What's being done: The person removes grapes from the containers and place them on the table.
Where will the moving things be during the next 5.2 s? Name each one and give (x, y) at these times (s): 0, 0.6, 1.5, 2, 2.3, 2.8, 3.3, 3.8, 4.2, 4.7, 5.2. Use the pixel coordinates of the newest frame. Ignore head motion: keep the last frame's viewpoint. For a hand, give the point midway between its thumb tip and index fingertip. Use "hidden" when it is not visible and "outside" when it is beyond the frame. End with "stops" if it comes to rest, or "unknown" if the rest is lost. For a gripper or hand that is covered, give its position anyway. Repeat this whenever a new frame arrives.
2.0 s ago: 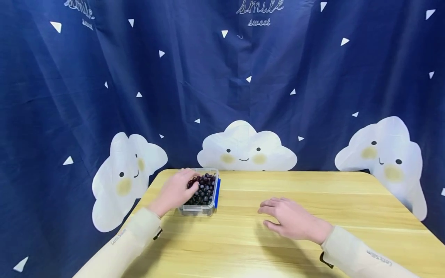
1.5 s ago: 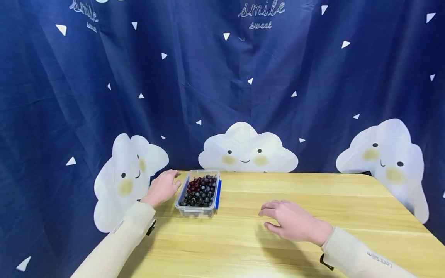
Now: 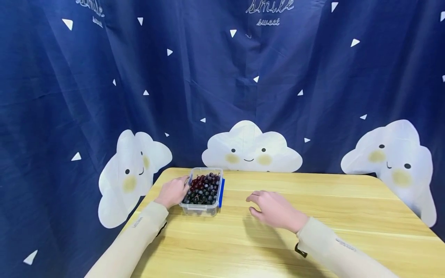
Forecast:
clear plastic container with blue clips: (202, 192) (202, 192) (203, 191) (203, 191) (204, 192) (208, 195) (214, 199) (220, 203) (223, 205) stops
left hand: (187, 181) (186, 181) (187, 181) (187, 182) (188, 182) (192, 184) (197, 188) (202, 191) (205, 194) stops
right hand: (247, 206) (228, 188) (217, 186) (217, 180) (218, 181) (223, 183) (229, 187) (235, 190) (238, 192) stops

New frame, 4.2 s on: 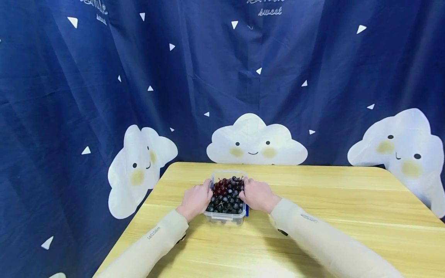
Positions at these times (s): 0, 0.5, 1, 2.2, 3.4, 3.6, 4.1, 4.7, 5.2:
right hand: (242, 185) (244, 187) (245, 186) (239, 187) (223, 205) (222, 206) (221, 210) (220, 211) (215, 207)

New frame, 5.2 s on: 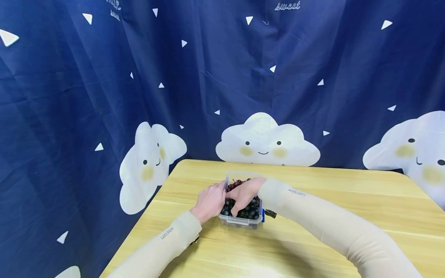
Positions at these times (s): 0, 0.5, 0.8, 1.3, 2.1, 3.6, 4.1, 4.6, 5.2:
bunch of black grapes: (241, 208) (241, 209) (241, 209) (240, 209) (241, 208) (268, 187) (282, 186) (286, 187) (287, 190)
right hand: (225, 208) (225, 207) (225, 207) (227, 209) (228, 207) (252, 183) (267, 178) (275, 179) (278, 183)

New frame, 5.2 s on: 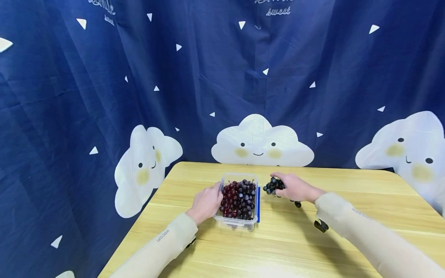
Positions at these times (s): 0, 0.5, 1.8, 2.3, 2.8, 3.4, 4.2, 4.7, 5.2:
bunch of black grapes: (281, 190) (280, 190) (278, 196) (275, 197) (275, 199) (271, 203) (268, 204) (267, 204) (272, 203)
right hand: (272, 183) (271, 183) (273, 189) (276, 199) (275, 198) (271, 197) (270, 190) (264, 188) (266, 189)

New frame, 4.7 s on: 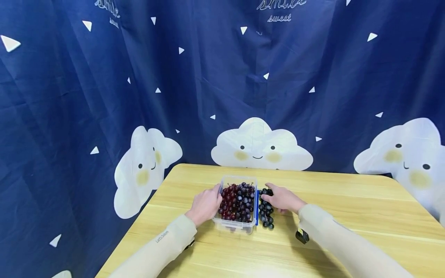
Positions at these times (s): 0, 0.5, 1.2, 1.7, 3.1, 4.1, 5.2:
right hand: (263, 191) (265, 191) (268, 193) (270, 196) (268, 192) (243, 186) (232, 187)

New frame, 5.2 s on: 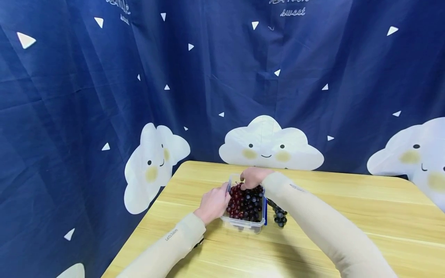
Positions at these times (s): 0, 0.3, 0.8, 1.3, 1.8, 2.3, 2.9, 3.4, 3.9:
right hand: (240, 186) (244, 190) (246, 188) (246, 187) (247, 186) (246, 188) (247, 190) stops

